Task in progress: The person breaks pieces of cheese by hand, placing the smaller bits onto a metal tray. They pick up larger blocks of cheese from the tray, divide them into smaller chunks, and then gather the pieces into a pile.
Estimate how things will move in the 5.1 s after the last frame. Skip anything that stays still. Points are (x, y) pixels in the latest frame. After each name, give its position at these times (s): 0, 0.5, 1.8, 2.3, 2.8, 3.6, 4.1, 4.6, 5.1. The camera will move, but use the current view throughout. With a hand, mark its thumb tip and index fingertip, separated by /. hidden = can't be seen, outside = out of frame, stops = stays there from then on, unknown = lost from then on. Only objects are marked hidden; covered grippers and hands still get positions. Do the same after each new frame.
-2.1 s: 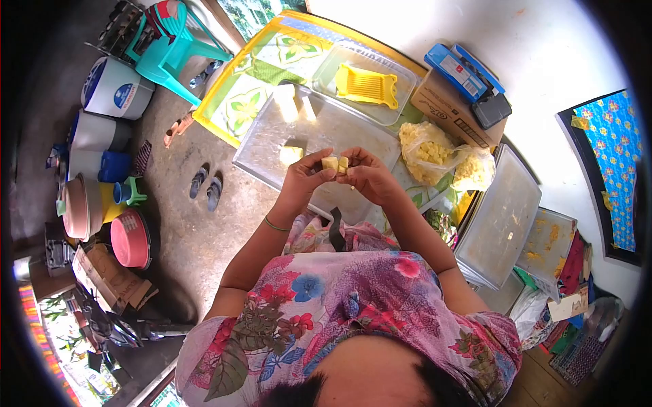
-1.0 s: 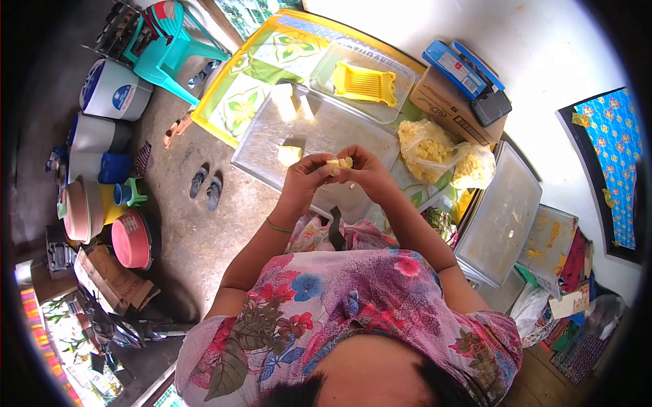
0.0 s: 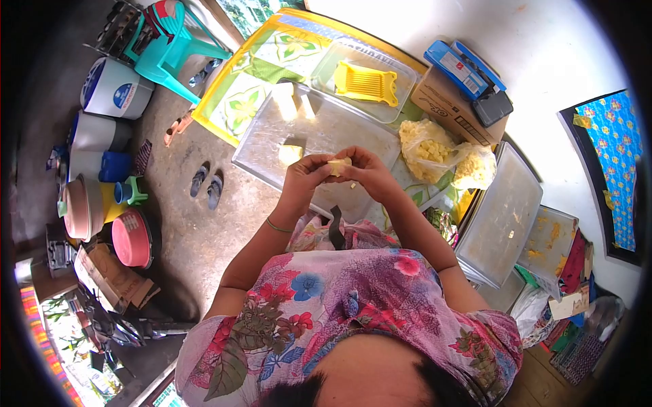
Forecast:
crumbled yellow cheese pieces: (339, 165) (342, 162) (340, 164) (344, 162) (341, 164) (349, 158) (352, 167) (351, 172) (349, 176)
left hand: (329, 166)/(332, 158) (330, 165)/(329, 157) (328, 160)/(333, 156) (331, 166)/(334, 156) (328, 166)/(333, 157) (339, 158)/(341, 155) (337, 160)/(336, 155) (342, 184)/(351, 158) (342, 179)/(347, 166)
right hand: (340, 169)/(340, 158) (336, 172)/(341, 159) (347, 156)/(342, 156) (340, 168)/(341, 158) (348, 160)/(343, 155) (347, 160)/(348, 153) (368, 157)/(369, 154) (354, 185)/(357, 163) (354, 182)/(354, 169)

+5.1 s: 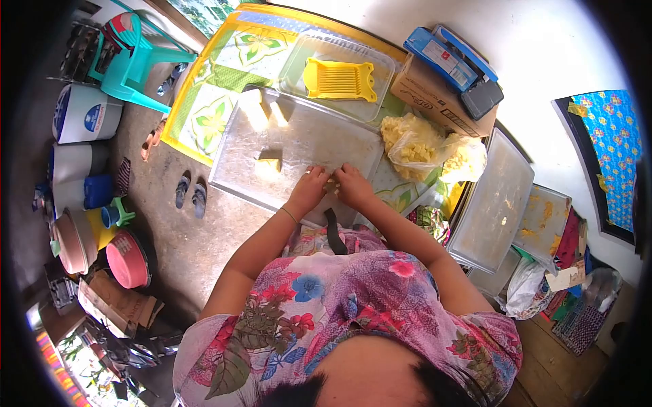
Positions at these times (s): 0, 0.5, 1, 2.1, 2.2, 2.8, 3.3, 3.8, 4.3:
crumbled yellow cheese pieces: (332, 184) (355, 166) (431, 141) hidden hidden hidden hidden hidden hidden
yellow cheese slab: (278, 114) (278, 114) (278, 114) hidden hidden (284, 137) (285, 150) (290, 155) (289, 165)
left hand: (324, 189)/(329, 175) (348, 171)/(347, 163) (427, 142)/(427, 141) (271, 128)/(282, 110) (266, 122)/(281, 105) (280, 137)/(283, 130) (281, 148)/(289, 139) (288, 157)/(292, 147) (282, 159)/(294, 154)
right hand: (338, 190)/(336, 177) (353, 171)/(350, 161) (433, 151)/(432, 138) (368, 147)/(368, 137) (346, 164)/(343, 150) (301, 150)/(310, 127) (299, 148)/(300, 136) (303, 153)/(306, 141) (311, 159)/(304, 150)

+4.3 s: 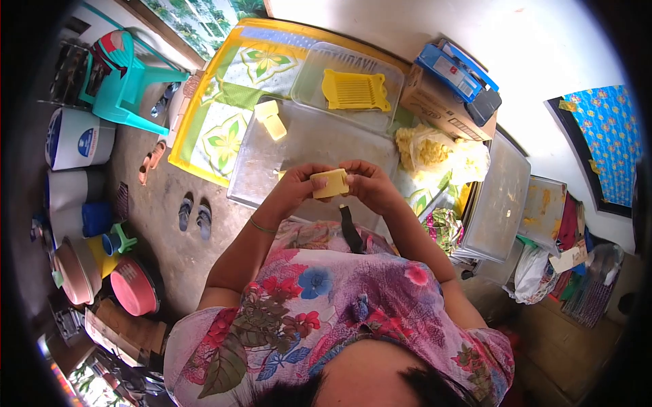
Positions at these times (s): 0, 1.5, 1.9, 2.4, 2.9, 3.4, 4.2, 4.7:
yellow cheese slab: (330, 183) (335, 190) (339, 189) (338, 184) (339, 183) (345, 179) stops
left hand: (325, 178)/(333, 172) (328, 194)/(330, 176) (326, 192)/(327, 176) (335, 190)/(328, 170) (336, 190)/(332, 168) (336, 188)/(337, 166) (340, 186)/(341, 170) (334, 179)/(339, 167)
right hand: (351, 177)/(341, 168) (343, 191)/(340, 176) (346, 189)/(342, 177) (344, 190)/(342, 176) (350, 188)/(345, 174) (348, 189)/(349, 171) (348, 187)/(346, 171) (354, 181)/(349, 168)

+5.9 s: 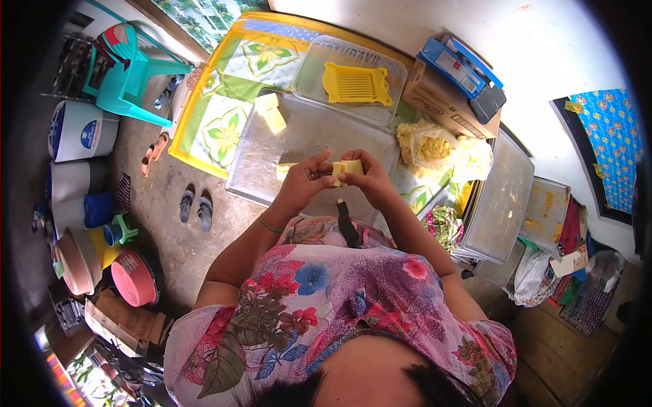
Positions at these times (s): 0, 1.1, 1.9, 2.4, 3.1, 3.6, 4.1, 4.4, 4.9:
yellow cheese slab: (347, 170) (347, 172) (346, 173) (353, 156) stops
small yellow cheese chunk: hidden hidden (321, 175) (319, 169) (343, 192) (351, 197) (349, 199) (354, 199) (357, 199)
left hand: (331, 179)/(330, 153) (332, 175)/(337, 169) (319, 173)/(325, 164) (319, 174)/(320, 164) (336, 199)/(337, 185) (342, 205)/(340, 192) (341, 203)/(340, 194) (342, 203)/(343, 196) (346, 205)/(343, 197)
right hand: (343, 177)/(344, 160) (340, 180)/(342, 162) (340, 177)/(342, 165) (332, 177)/(329, 163) (356, 196)/(352, 186) (361, 197)/(357, 189) (359, 200)/(357, 192) (356, 204)/(356, 193) (353, 207)/(352, 194)

